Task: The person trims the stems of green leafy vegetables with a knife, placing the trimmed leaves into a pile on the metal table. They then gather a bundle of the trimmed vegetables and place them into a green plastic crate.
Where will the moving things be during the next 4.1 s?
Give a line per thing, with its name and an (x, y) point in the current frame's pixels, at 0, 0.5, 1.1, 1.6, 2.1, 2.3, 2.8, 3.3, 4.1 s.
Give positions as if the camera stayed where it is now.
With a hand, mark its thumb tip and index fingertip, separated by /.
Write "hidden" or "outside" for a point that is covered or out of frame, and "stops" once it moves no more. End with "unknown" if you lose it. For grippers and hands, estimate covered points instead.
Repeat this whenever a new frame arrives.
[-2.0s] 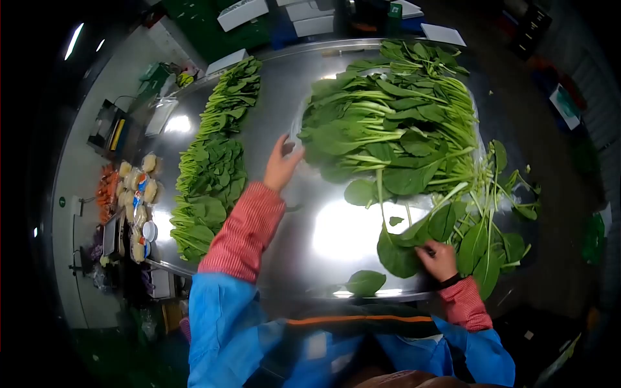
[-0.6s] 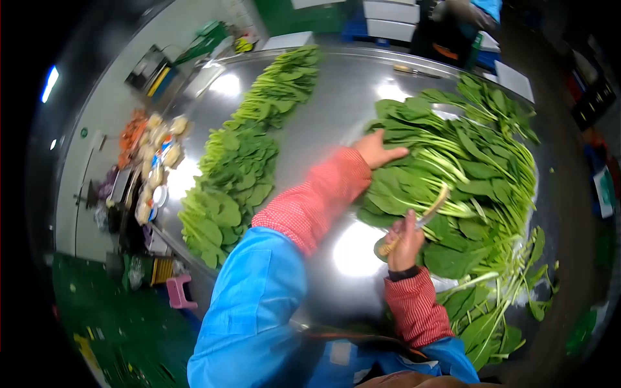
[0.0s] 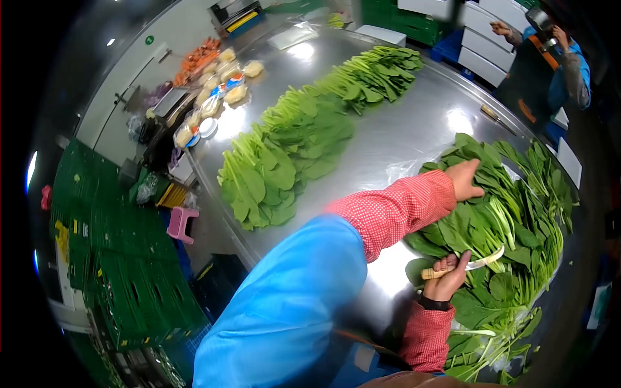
curved knife with wooden handle: (466, 267) (465, 270) (427, 333) (412, 370) (456, 380) (467, 378) (475, 363) (469, 329) (481, 381)
large handful of untrimmed leafy greens: (477, 206) (476, 213) (414, 291) (414, 311) (434, 309) stops
small bunch of leafy stalks: hidden hidden hidden hidden (429, 379) (438, 386) (420, 384) (402, 354) (433, 384)
left hand: (482, 195)/(474, 161) (470, 203)/(470, 177) (363, 321)/(371, 294) (386, 340)/(397, 334) (454, 370)/(458, 360) (455, 384)/(461, 374) (451, 369)/(453, 368) (422, 357)/(426, 347) (457, 382)/(467, 369)
right hand: (471, 250)/(457, 261) (473, 251)/(455, 264) (412, 331)/(407, 343) (400, 369)/(402, 368) (450, 384)/(450, 379) (466, 382)/(469, 383) (466, 364)/(464, 361) (455, 332)/(456, 333) (469, 382)/(473, 377)

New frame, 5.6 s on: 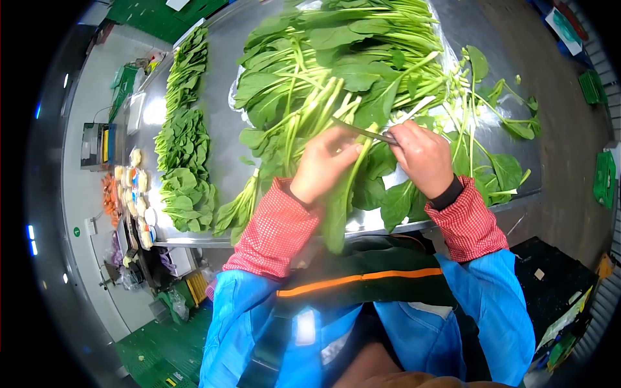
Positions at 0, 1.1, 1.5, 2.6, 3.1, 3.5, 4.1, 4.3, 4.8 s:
curved knife with wooden handle: (382, 138) (378, 151) (382, 139) (435, 123) (470, 110) (403, 129) (474, 101) (486, 106) (395, 142)
small bunch of leafy stalks: (344, 184) (284, 166) (288, 181) (393, 161) (383, 173) (371, 182) (314, 189) (305, 164) (325, 158)
left hand: (359, 149)/(358, 135) (297, 133)/(281, 122) (304, 145)/(303, 132) (405, 165)/(397, 122) (386, 154)/(392, 147) (368, 146)/(387, 145) (327, 154)/(337, 154) (309, 150)/(308, 138) (333, 144)/(324, 133)
right hand: (392, 143)/(396, 134) (377, 160)/(383, 150) (379, 146)/(384, 139) (414, 140)/(422, 132) (445, 126)/(443, 131) (385, 152)/(385, 124) (460, 121)/(461, 118) (473, 119)/(485, 112) (392, 149)/(396, 143)

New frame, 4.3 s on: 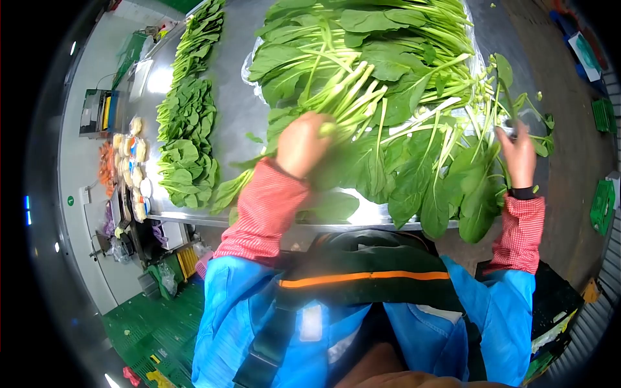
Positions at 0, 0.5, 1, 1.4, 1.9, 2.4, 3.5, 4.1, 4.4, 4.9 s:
curved knife with wooden handle: (512, 118) (421, 139) (443, 126) (420, 126) (361, 157) (413, 144) (431, 136) (423, 121) (450, 131) (439, 118)
small bunch of leafy stalks: (328, 150) (349, 147) (387, 170) (401, 172) (249, 156) (246, 175) stops
small bunch of leafy stalks: hidden hidden hidden hidden hidden (327, 114) (354, 121) (408, 156) (420, 172) (414, 174)
left hand: (329, 134)/(329, 122) (355, 131)/(348, 119) (406, 144)/(401, 132) (415, 162)/(417, 125) (263, 160)/(243, 143) (341, 96)/(335, 83) (356, 101)/(346, 87) (403, 133)/(400, 122) (423, 149)/(417, 145) (412, 151)/(415, 135)
right hand: (498, 129)/(510, 124) (417, 146)/(421, 140) (427, 143)/(426, 132) (408, 133)/(410, 126) (355, 161)/(361, 154) (405, 151)/(409, 149) (421, 141)/(421, 143) (426, 126)/(432, 120) (432, 146)/(432, 141) (420, 132)/(419, 138)

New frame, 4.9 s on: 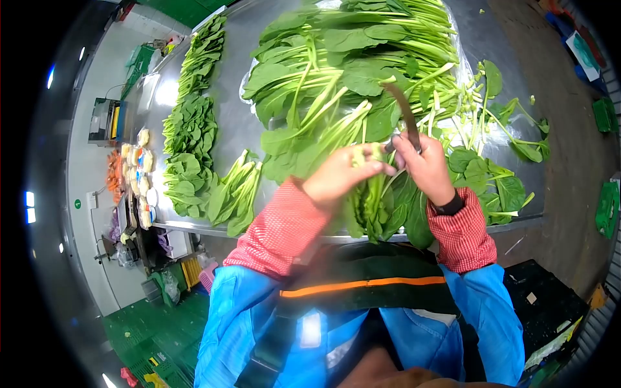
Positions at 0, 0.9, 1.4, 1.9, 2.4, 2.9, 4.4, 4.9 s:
curved knife with wooden handle: (411, 130) (364, 117) (403, 110) (403, 145) (360, 131) (355, 121) (403, 154) (402, 130)
small bunch of leafy stalks: (372, 184) (328, 175) (368, 164) (374, 173) (218, 194) (230, 191) stops
small bunch of leafy stalks: hidden hidden hidden hidden hidden (293, 160) (317, 142) (329, 183)
left hand: (382, 163)/(388, 148) (343, 171)/(341, 161) (376, 156)/(373, 139) (385, 165)/(382, 136) (234, 174)/(226, 163) (321, 152)/(320, 142) (332, 111)/(325, 99) (346, 144)/(345, 140)
right hand: (391, 145)/(393, 150) (369, 128)/(369, 115) (392, 122)/(400, 129) (387, 161)/(392, 153) (362, 138)/(367, 129) (352, 126)/(356, 119) (396, 159)/(400, 163) (396, 143)/(399, 136)

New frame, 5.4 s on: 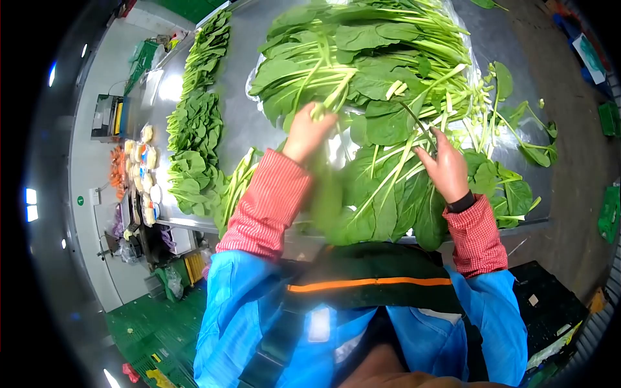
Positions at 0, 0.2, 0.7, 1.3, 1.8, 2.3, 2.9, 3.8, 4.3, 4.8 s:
curved knife with wooden handle: (428, 138) (413, 151) (412, 138) (395, 136) (345, 169) (434, 186) (462, 172) (429, 187) (420, 135) (413, 132)
small bunch of leafy stalks: (325, 160) (327, 132) (358, 184) (257, 165) (232, 186) stops
heap of loose outer leaves: (390, 199) (390, 199) (390, 199) (390, 199) (377, 187) (462, 175) (493, 160) (502, 169) stops
small bunch of leafy stalks: hidden hidden hidden hidden hidden hidden (317, 51) (322, 58) (373, 138) (381, 165)
left hand: (337, 115)/(331, 118) (340, 100)/(328, 89) (371, 146)/(368, 133) (209, 134)/(223, 116) (248, 170)/(224, 154) (306, 87)/(306, 71) (316, 58)/(328, 49) (325, 52)/(324, 43) (371, 130)/(371, 119) (382, 148)/(383, 138)
right hand: (419, 147)/(430, 137) (406, 157)/(413, 147) (414, 144)/(421, 141) (385, 145)/(390, 146) (329, 189)/(341, 178) (438, 195)/(443, 191) (465, 176)/(470, 175) (426, 190)/(430, 188) (419, 140)/(425, 135) (397, 149)/(398, 134)

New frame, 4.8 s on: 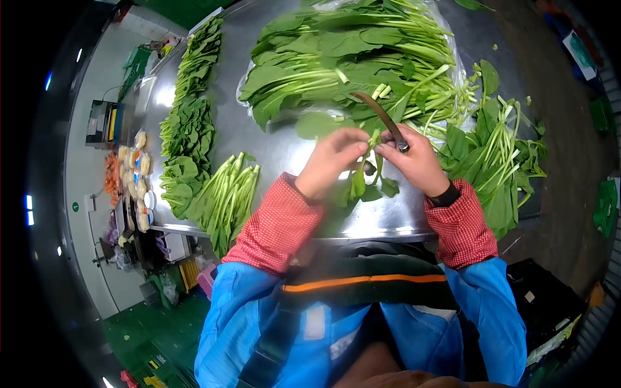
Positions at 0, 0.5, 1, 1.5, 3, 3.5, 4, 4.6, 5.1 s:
curved knife with wooden handle: (394, 132) (364, 96) (347, 114) (416, 153) (382, 168) (381, 156) (367, 154) (380, 161) (363, 135)
small bunch of leafy stalks: (364, 165) (304, 161) (271, 144) (277, 91) (334, 175) (322, 207) (316, 206) (300, 128) (315, 189)
left hand: (365, 148)/(366, 138) (314, 158)/(317, 146) (284, 142)/(271, 129) (272, 80)/(272, 72) (345, 168)/(343, 151) (336, 166)/(341, 157) (337, 169)/(341, 149) (308, 101)/(297, 88) (331, 148)/(333, 129)
right hand: (379, 149)/(380, 134) (354, 108)/(361, 100) (345, 122)/(349, 116) (405, 161)/(407, 158) (381, 171)/(386, 166) (382, 161)/(388, 160) (359, 155)/(364, 145) (378, 170)/(384, 164) (370, 141)/(372, 130)

